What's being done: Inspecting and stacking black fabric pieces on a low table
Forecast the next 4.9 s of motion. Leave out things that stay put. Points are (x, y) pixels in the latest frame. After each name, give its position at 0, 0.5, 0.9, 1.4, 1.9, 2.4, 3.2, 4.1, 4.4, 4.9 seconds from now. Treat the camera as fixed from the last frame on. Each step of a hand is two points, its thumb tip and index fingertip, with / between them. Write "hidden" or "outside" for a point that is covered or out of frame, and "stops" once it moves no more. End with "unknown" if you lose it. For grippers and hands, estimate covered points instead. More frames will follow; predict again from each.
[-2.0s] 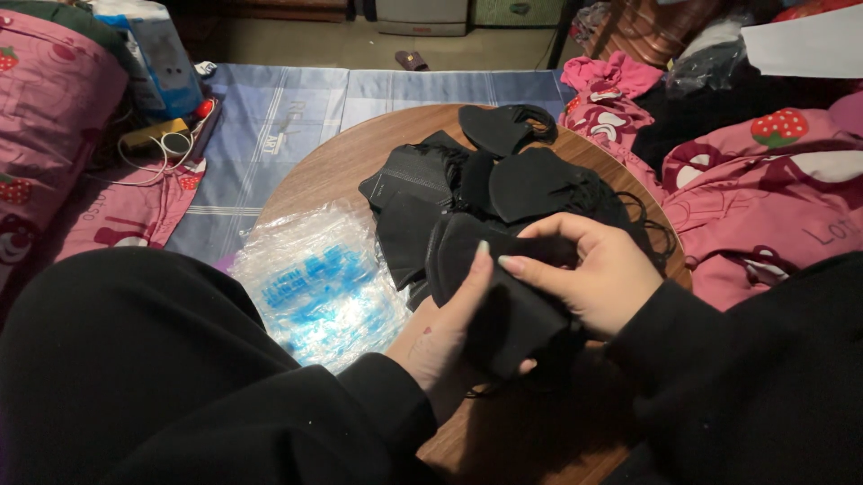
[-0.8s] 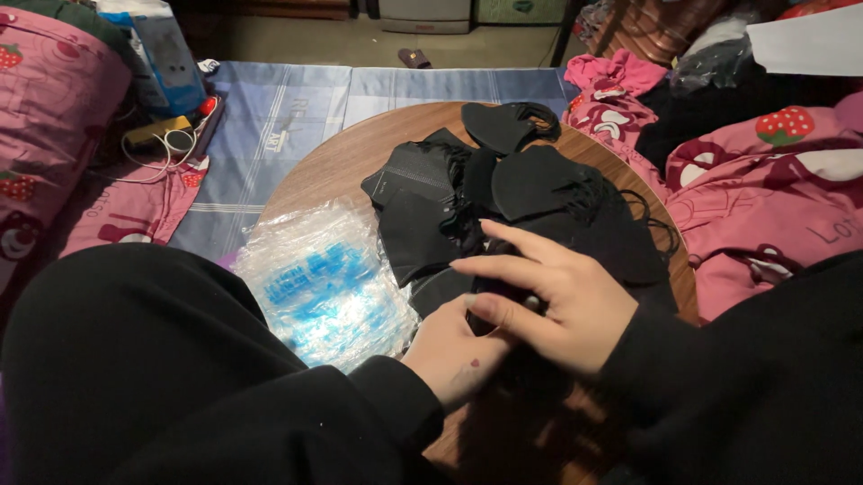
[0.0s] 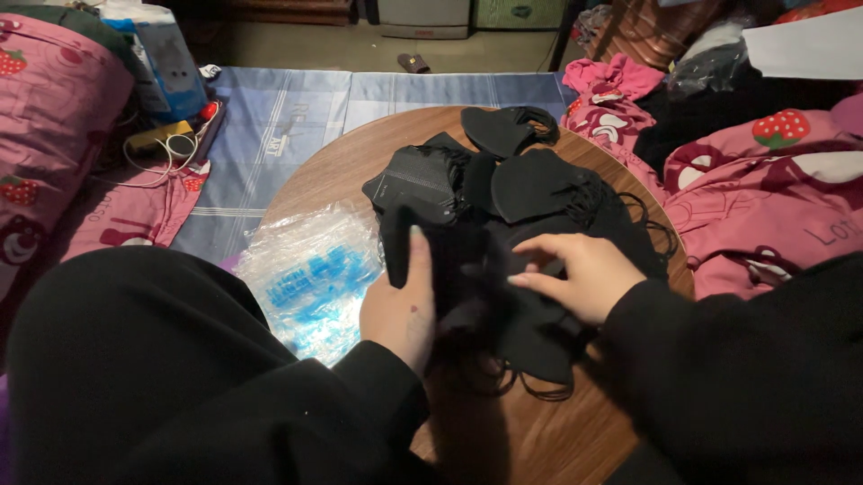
small stack of black masks: (434, 269) (425, 269) (438, 266) (495, 293) (503, 297) (503, 293) (501, 283) (513, 263) (516, 265) (520, 272)
clear plastic bag with blue print: (317, 286) (317, 286) (317, 286) (317, 286) (317, 286) (317, 286) (317, 286) (333, 287) (328, 287) (347, 292)
single black mask: (533, 307) (526, 290) (561, 190) (513, 286) hidden hidden hidden hidden hidden hidden
left hand: (437, 226)/(435, 283) (415, 227)/(423, 277) (423, 239)/(460, 279) (488, 253)/(516, 276) (503, 270)/(523, 302) (498, 286)/(502, 320) (496, 260)/(489, 306) (322, 246)/(301, 277) (281, 281)/(243, 294) (293, 270)/(251, 278)
right hand: (523, 286)/(521, 253) (531, 300)/(532, 247) (590, 182)/(598, 183) (517, 263)/(507, 225) (517, 260)/(502, 234) (505, 272)/(498, 209) (530, 314)/(516, 240) (530, 242)/(524, 234) (527, 244)/(522, 239) (527, 251)/(524, 247)

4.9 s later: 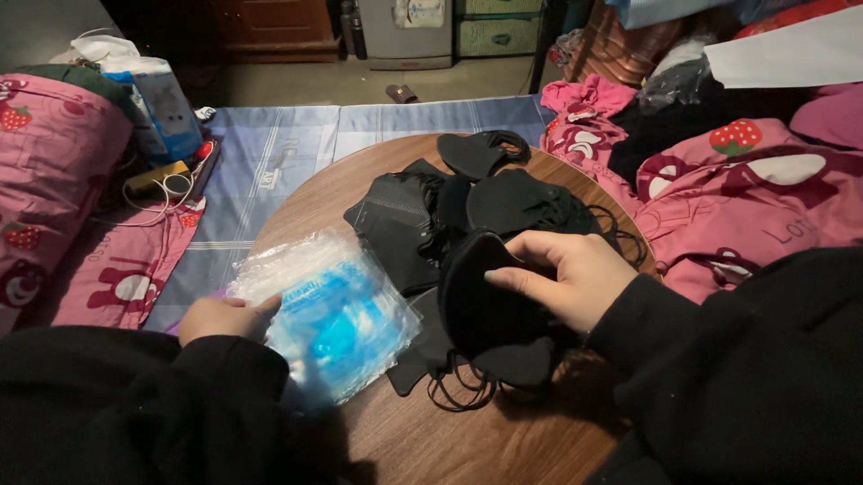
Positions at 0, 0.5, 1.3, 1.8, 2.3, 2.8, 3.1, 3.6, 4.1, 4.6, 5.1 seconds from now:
small stack of black masks: (494, 296) (488, 296) (488, 344) (510, 352) (500, 278) (482, 332) (488, 346) (509, 321) (508, 328) (492, 327) (477, 325)
clear plastic bag with blue print: (337, 323) (325, 333) (436, 294) (439, 317) (384, 234) (466, 275) (468, 270) (440, 257) (431, 263) (481, 284) (503, 311)
left hand: (283, 305)/(244, 315) (238, 267)/(241, 274) (380, 262)/(394, 239) (399, 266)/(418, 266) (328, 232)/(345, 222) (445, 297)/(468, 271) (444, 291)/(468, 260) (466, 313)/(494, 274) (484, 324)/(505, 281) (534, 372)/(555, 318) (432, 279)/(432, 304)
right hand: (499, 276)/(497, 272) (501, 279)/(497, 273) (498, 296)/(485, 298) (501, 315)/(506, 322) (518, 279)/(517, 260) (497, 310)/(465, 288) (490, 318)/(471, 293) (517, 262)/(502, 263) (496, 279)/(477, 253) (526, 302)/(503, 249) (482, 306)/(482, 266)

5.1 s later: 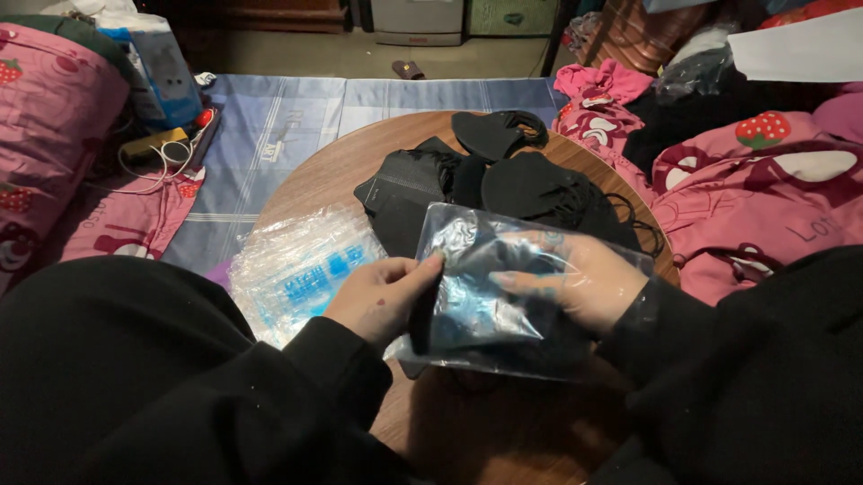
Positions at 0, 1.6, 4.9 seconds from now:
small stack of black masks: (488, 307) (513, 301) hidden
left hand: (445, 258)/(442, 284) (495, 309)/(476, 309) (486, 356)/(453, 390)
right hand: (495, 288)/(496, 247) (581, 187)/(567, 195) (809, 63)/(797, 64)

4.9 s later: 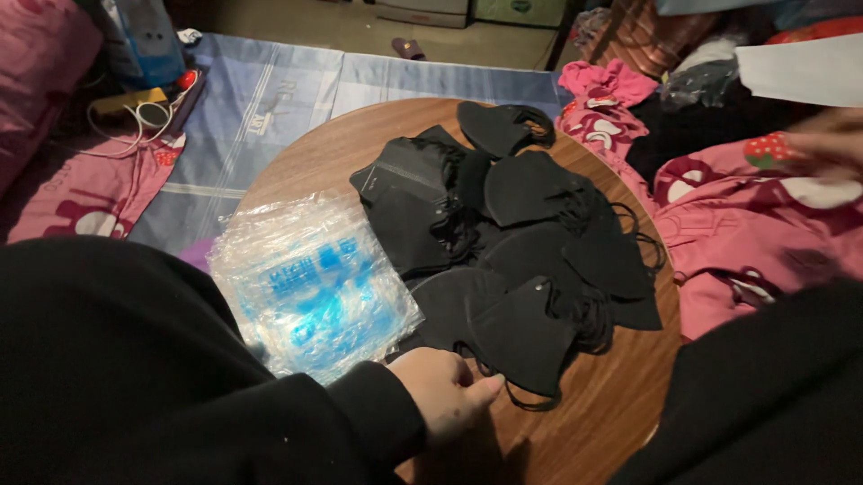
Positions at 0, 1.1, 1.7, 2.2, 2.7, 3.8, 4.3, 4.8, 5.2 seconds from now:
thick stack of black masks: (411, 186) (403, 175) (434, 121) (499, 154) (521, 335) stops
small bunch of black masks: hidden hidden hidden hidden hidden (558, 311) (542, 316) stops
left hand: (496, 384)/(456, 415) (510, 396)/(474, 417) (495, 409)/(452, 436) (499, 452)/(490, 442) (495, 442)/(468, 427) (495, 436)/(467, 446) (506, 428)/(475, 434) (504, 391)/(492, 397) (497, 370)/(487, 374)
right hand: (819, 120)/(806, 120) (430, 184)/(456, 162) (499, 88)/(470, 97) (556, 153)/(517, 145) (606, 267)/(601, 272) (631, 355)/(617, 313) (540, 334)/(555, 259) (552, 330)/(568, 262) (554, 322)/(576, 268)

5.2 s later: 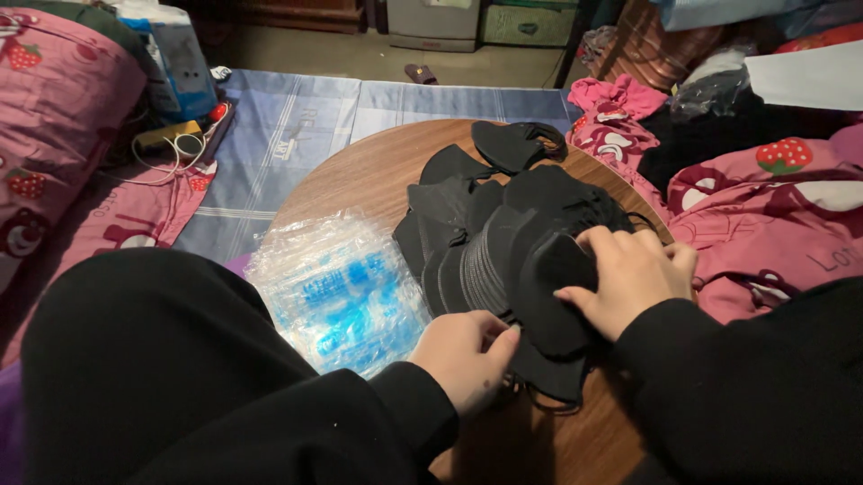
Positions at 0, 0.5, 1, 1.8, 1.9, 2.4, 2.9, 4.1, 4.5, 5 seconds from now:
small bunch of black masks: (556, 294) (566, 284) (573, 282) (528, 299) (502, 289) (464, 256) (464, 260) (524, 286) (518, 293) (518, 298)
left hand: (510, 338)/(502, 344) (497, 298)/(491, 309) (499, 293)/(490, 303) (540, 291)/(525, 318) (503, 274)/(516, 305) (464, 235)/(460, 261) (465, 241)/(462, 269) (524, 264)/(523, 285) (538, 281)/(528, 307) (541, 288)/(527, 323)
right hand: (565, 297)/(584, 244) (591, 249)/(609, 233) (596, 246)/(624, 244) (539, 258)/(540, 244) (559, 247)/(567, 228) (567, 294)/(608, 222) (598, 239)/(621, 224) (545, 250)/(549, 232) (535, 265)/(538, 244) (535, 265)/(528, 246)

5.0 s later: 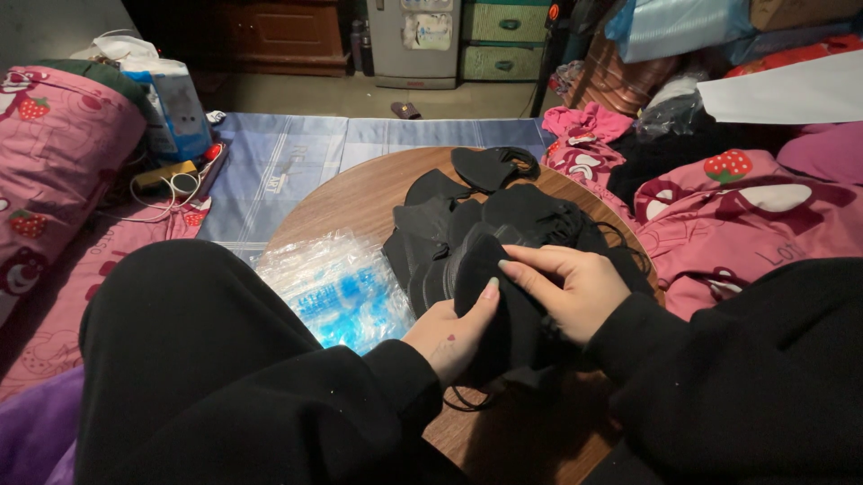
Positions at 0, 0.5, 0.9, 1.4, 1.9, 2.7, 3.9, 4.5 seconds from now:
small bunch of black masks: (496, 303) (498, 303) (500, 304) (428, 260) (443, 269) (446, 272) (482, 292) (490, 297)
left hand: (511, 289)/(504, 325) (509, 291)/(504, 328) (507, 294)/(499, 335) (417, 248)/(435, 276) (438, 246)/(444, 278) (438, 251)/(446, 283) (497, 258)/(494, 298) (507, 282)/(499, 310)
right hand: (507, 270)/(501, 253) (507, 269)/(500, 254) (508, 276)/(510, 261) (523, 285)/(540, 256) (532, 316)/(542, 251) (554, 290)/(567, 228) (516, 249)/(523, 230) (507, 266)/(502, 244)

